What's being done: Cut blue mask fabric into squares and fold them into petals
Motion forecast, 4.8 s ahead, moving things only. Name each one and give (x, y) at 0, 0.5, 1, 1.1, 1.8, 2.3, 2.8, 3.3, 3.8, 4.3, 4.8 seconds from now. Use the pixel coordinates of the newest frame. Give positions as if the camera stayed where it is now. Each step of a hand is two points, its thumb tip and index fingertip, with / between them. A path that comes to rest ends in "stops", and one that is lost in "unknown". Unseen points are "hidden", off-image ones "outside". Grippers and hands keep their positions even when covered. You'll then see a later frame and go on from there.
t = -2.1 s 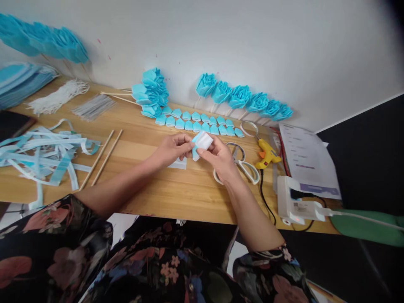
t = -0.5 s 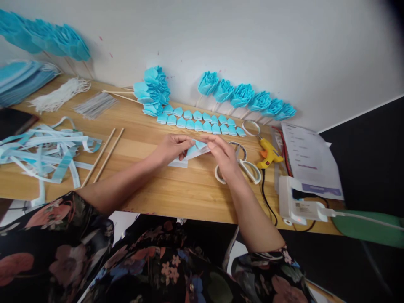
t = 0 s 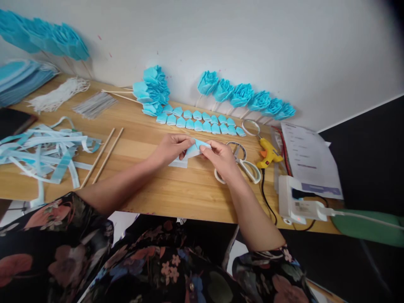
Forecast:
blue mask fabric piece: (196, 148) (197, 148) (199, 148) (199, 147) (201, 142) (202, 144) (203, 144) (202, 149) (199, 140) (199, 139) (197, 137)
left hand: (196, 141)/(191, 151) (198, 144)/(193, 151) (200, 143)/(195, 149) (200, 143)/(195, 149) (198, 144)/(195, 152) (197, 146)/(195, 153) (199, 141)/(195, 148) (201, 151)/(194, 156) (196, 143)/(190, 149) (198, 141)/(190, 147) (199, 141)/(191, 147)
right hand: (199, 146)/(201, 153) (198, 147)/(201, 153) (194, 151)/(198, 156) (196, 150)/(198, 154) (201, 145)/(207, 153) (201, 144)/(205, 151) (203, 143)/(207, 150) (204, 142)/(206, 150) (249, 122)/(240, 131) (212, 143)/(208, 130) (201, 148)/(198, 148)

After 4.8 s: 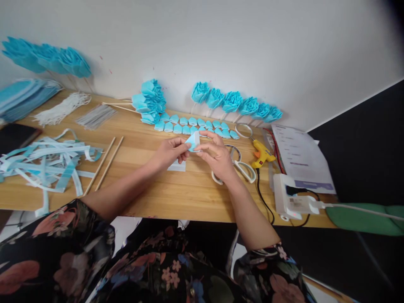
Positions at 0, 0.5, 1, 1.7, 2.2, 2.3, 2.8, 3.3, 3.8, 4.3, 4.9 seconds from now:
blue mask fabric piece: (193, 141) (194, 143) (195, 144) (194, 148) (196, 150) (196, 150) (195, 155) (196, 154) (194, 152) (195, 152) (193, 149)
left hand: (195, 145)/(187, 151) (195, 147)/(188, 153) (195, 148)/(188, 153) (194, 153)/(188, 158) (196, 154)/(190, 160) (195, 154)/(190, 160) (198, 157)/(191, 158) (199, 152)/(192, 155) (196, 151)/(191, 153) (198, 154)/(190, 158) (196, 150)/(189, 155)
right hand: (197, 151)/(194, 151) (196, 149)/(199, 146) (197, 148)/(197, 137) (196, 149)/(193, 143) (196, 150)/(195, 148) (196, 150)/(195, 149) (198, 151)/(193, 149) (202, 151)/(191, 149) (201, 148)/(191, 146) (198, 149)/(196, 142) (200, 147)/(197, 140)

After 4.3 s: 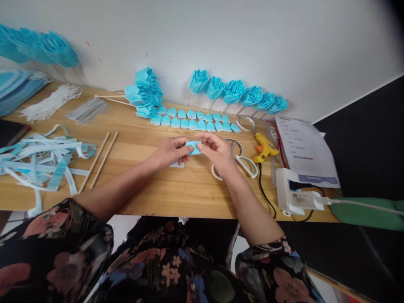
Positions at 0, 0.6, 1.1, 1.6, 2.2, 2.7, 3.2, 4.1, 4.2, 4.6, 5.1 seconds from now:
blue mask fabric piece: (194, 147) (191, 144) (191, 141) (190, 142) (191, 143) (192, 143) (192, 145) (189, 141) stops
left hand: (197, 149)/(189, 154) (195, 145)/(188, 150) (194, 142)/(187, 149) (192, 142)/(187, 149) (195, 146)/(189, 151) (193, 149)/(188, 153) (193, 147)/(188, 150) (192, 143)/(187, 146) stops
right hand: (196, 144)/(195, 137) (199, 142)/(195, 134) (195, 146)/(192, 134) (195, 147)/(191, 134) (195, 145)/(192, 134) (196, 145)/(191, 135) (196, 147)/(190, 138) (197, 141)/(196, 138) (195, 143)/(197, 145) (234, 128)/(232, 133) (229, 151)/(227, 151)

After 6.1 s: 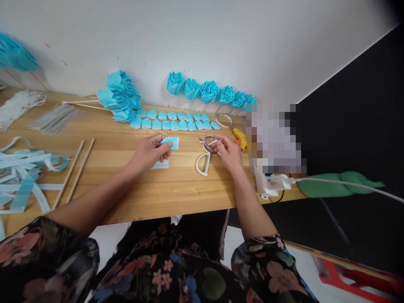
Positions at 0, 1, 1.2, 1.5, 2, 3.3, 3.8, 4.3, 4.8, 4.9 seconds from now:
blue mask fabric piece: (171, 143) (175, 149) (175, 149) (175, 149) (175, 148) (177, 150) (176, 147) stops
left hand: (173, 144)/(168, 149) (176, 150)/(172, 153) (177, 150)/(171, 154) (177, 150)/(171, 154) (177, 150)/(175, 153) (179, 153)/(171, 156) (179, 150)/(172, 155) stops
right hand: (217, 142)/(213, 138) (185, 149)/(177, 148) (185, 151)/(177, 148) (183, 152)/(175, 149) (183, 152)/(175, 150) (208, 134)/(202, 125) (219, 147)/(214, 145) (212, 135)/(213, 144) (214, 144)/(209, 142) (212, 146)/(208, 144)

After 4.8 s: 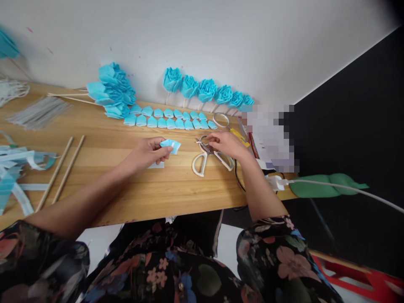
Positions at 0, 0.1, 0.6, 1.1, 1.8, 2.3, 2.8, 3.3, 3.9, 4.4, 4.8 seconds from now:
right hand: (211, 144)/(205, 141) (209, 146)/(204, 143) (210, 140)/(208, 141) (190, 147)/(183, 146) (183, 150)/(176, 149) (184, 150)/(178, 143) (178, 151)/(176, 140) (177, 152)/(175, 140) (212, 133)/(209, 130) (210, 144)/(204, 143) (209, 144)/(208, 148)

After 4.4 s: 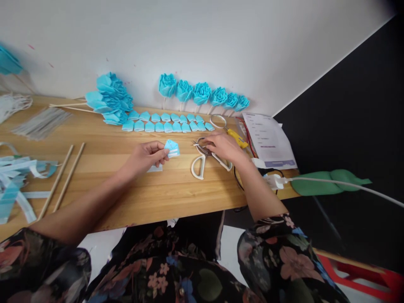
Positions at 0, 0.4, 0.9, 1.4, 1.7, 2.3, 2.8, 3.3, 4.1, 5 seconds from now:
blue mask fabric piece: (172, 149) (172, 148) (172, 148) (175, 151) (175, 155) (171, 150) (169, 149) (171, 157) (162, 145) (174, 152)
small white tape backing strip: hidden hidden hidden hidden hidden hidden hidden hidden (166, 144) (181, 135)
left hand: (171, 152)/(166, 157) (171, 151)/(166, 156) (173, 151)/(167, 157) (173, 153)/(169, 158) (175, 153)/(170, 161) (173, 154)/(169, 155) (168, 151)/(171, 137) (173, 149)/(175, 156) (164, 141)/(162, 146) (174, 158)/(174, 133)
right hand: (208, 145)/(201, 145) (207, 146)/(206, 150) (198, 134)/(199, 137) (179, 135)/(171, 136) (173, 145)/(169, 141) (179, 141)/(177, 143) (180, 140)/(179, 139) (177, 146)/(175, 133) (175, 144)/(172, 142) (182, 137)/(184, 142)

